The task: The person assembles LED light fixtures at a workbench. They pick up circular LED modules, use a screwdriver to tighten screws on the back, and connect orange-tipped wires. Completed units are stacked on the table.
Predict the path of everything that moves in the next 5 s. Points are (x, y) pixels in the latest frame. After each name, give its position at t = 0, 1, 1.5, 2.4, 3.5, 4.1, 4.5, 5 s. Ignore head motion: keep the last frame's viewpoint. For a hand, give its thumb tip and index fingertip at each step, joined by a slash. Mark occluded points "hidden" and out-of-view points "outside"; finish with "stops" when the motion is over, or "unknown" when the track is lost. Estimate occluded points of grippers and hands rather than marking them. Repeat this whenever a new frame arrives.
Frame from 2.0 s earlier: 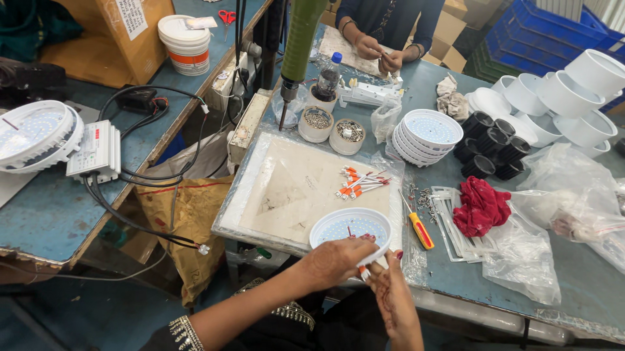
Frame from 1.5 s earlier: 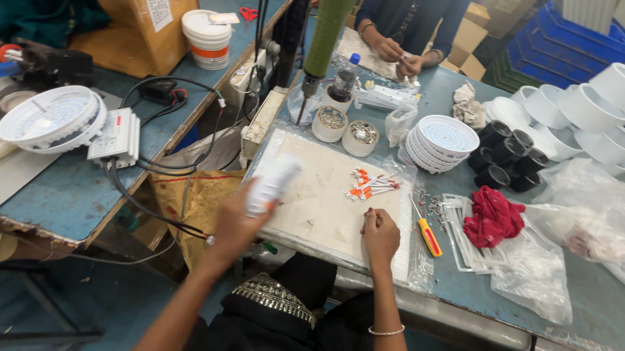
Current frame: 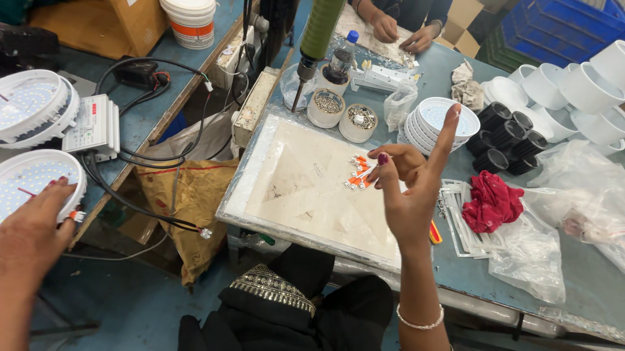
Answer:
round white LED module: (35, 187) (55, 194) stops
round white LED module: (448, 118) (448, 118) (448, 118) (448, 118) (479, 99) (313, 195) (317, 185) (324, 185)
yellow and red screwdriver: (434, 230) (434, 230) (434, 230) (434, 230) (434, 230) (424, 207) (391, 227) (363, 226)
left hand: (71, 216)/(70, 189) (380, 198)/(375, 135) (452, 217)/(471, 125) (476, 144)/(454, 54) (481, 105)/(468, 99) (293, 169)/(303, 171) (316, 175)/(311, 159) (328, 176)/(324, 163)
right hand: (384, 157)/(453, 111) (367, 196)/(366, 189) (396, 192)/(394, 197) (361, 199)/(357, 200) (364, 199)/(360, 195) (416, 217)/(428, 211) (381, 226)/(380, 214) (351, 225)/(351, 213)

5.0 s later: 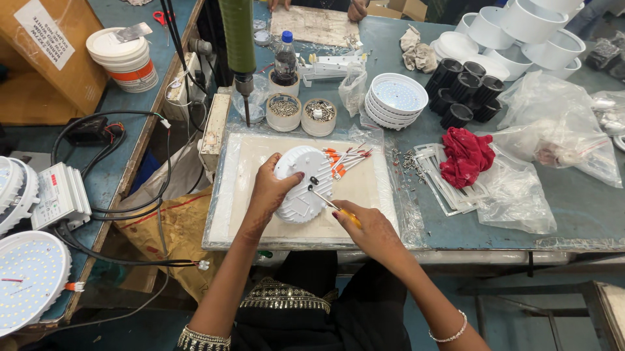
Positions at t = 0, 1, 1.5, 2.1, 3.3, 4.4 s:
round white LED module: (303, 184) (313, 184) (312, 182) (312, 182) (318, 179) (317, 181)
yellow and red screwdriver: (342, 213) (349, 199) (345, 199) (357, 201) (356, 194) (357, 193)
left hand: (302, 175)/(295, 163) (316, 174)/(302, 161) (314, 172)/(300, 156) (315, 174)/(301, 158) (324, 170)/(310, 153) (324, 171)/(310, 155)
right hand: (335, 215)/(334, 203) (344, 205)/(344, 199) (344, 210)/(344, 195) (351, 198)/(341, 207) (351, 195)/(344, 200) (351, 203)/(346, 190)

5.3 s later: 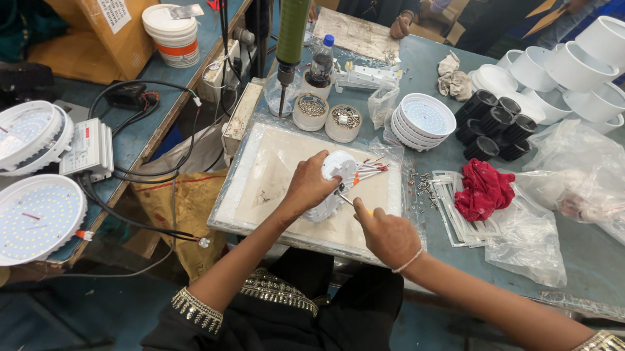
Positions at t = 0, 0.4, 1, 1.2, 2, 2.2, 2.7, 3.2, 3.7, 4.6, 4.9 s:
round white LED module: (331, 185) (331, 185) (298, 185) stops
yellow and red screwdriver: (363, 210) (373, 233) (400, 202) (399, 187) (408, 193) (411, 195) (417, 198) stops
white wire with orange connector: hidden hidden hidden hidden hidden (369, 170) (353, 187) stops
left hand: (340, 179)/(330, 161) (341, 183)/(333, 164) (286, 176)/(283, 163) (287, 177)/(283, 165) (288, 176)/(286, 165) (288, 176)/(285, 166) (285, 179)/(281, 165) stops
right hand: (357, 223)/(357, 203) (362, 219)/(346, 218) (396, 201)/(403, 198) (395, 190)/(403, 186) (381, 168)/(377, 166) (380, 172)/(380, 166) (345, 201)/(341, 198) stops

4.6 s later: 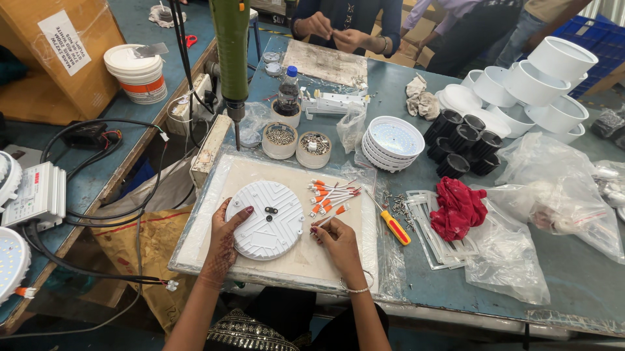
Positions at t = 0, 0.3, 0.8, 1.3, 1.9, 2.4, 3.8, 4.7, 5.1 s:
round white LED module: (265, 219) (265, 221) (265, 222) (264, 221) (266, 220) (268, 218) (131, 114) (296, 238) (297, 237)
white wire with orange connector: (331, 216) (331, 217) (330, 217) (330, 216) (331, 216) (333, 214) (336, 209) (364, 214) (374, 224)
left hand: (250, 211)/(246, 197) (250, 213)/(247, 199) (249, 213)/(246, 200) (248, 214)/(245, 199) (251, 212)/(248, 198) (252, 210)/(250, 196) (89, 112)/(87, 98) (284, 223)/(286, 209) (286, 221)/(289, 208)
right hand: (316, 229)/(314, 230) (316, 231)/(314, 232) (315, 231)/(314, 233) (315, 231)/(314, 234) (315, 231)/(315, 234) (317, 229)/(315, 229) (319, 226)/(317, 226) (342, 215)/(340, 212) (347, 215)/(346, 210)

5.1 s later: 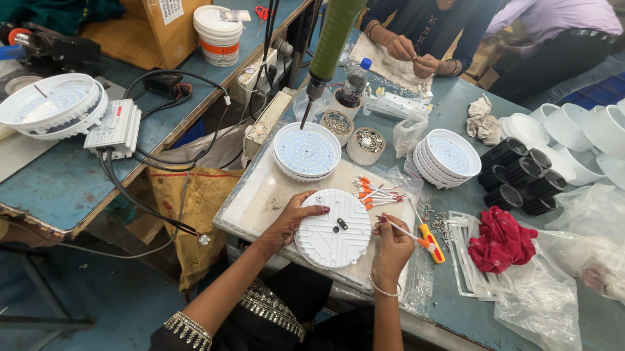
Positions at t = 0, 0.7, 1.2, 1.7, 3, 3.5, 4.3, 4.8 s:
round white LED module: (333, 228) (332, 228) (332, 228) (330, 227) (341, 217) (338, 223) stops
white wire with orange connector: (410, 236) (386, 255) (390, 254) (378, 242) (363, 233) (370, 230) (361, 209) (356, 214)
left hand: (326, 210)/(330, 198) (327, 209)/(330, 200) (327, 207)/(330, 198) (326, 209)/(329, 200) (334, 199)/(338, 189) (332, 204)/(334, 195) (329, 204)/(332, 195) (326, 203)/(330, 194)
right hand: (385, 220)/(385, 215) (363, 236)/(364, 229) (363, 235)/(365, 229) (351, 233)/(349, 229) (349, 221)/(347, 217) (349, 227)/(352, 224) (350, 217)/(354, 220) (346, 219)/(347, 218)

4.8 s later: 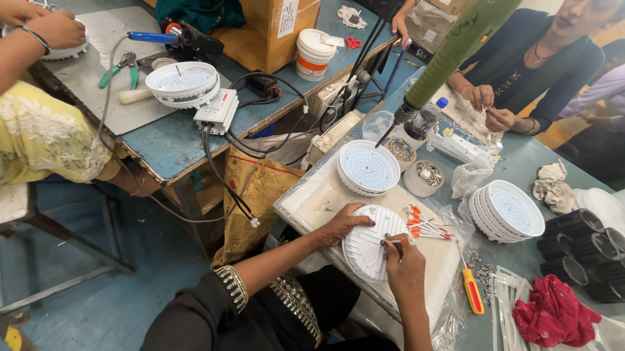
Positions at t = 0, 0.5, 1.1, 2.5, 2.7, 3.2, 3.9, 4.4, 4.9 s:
round white LED module: (376, 243) (378, 241) (378, 242) (382, 239) (372, 222) (173, 135) (172, 142) stops
white wire with orange connector: (399, 241) (403, 246) (402, 237) (412, 236) (391, 203) (216, 157) (192, 174) stops
left hand: (373, 222)/(377, 215) (377, 222)/(381, 214) (378, 225)/(381, 215) (376, 219)/(381, 208) (355, 203)/(363, 194) (170, 139)/(154, 111) (180, 158)/(189, 147) (174, 163)/(183, 147) (181, 175)/(194, 149)
right hand: (389, 242)/(390, 243) (388, 244)/(391, 242) (388, 242)/(392, 242) (437, 259)/(433, 253) (432, 258)/(429, 252) (429, 255)/(426, 251) (427, 256)/(424, 252) stops

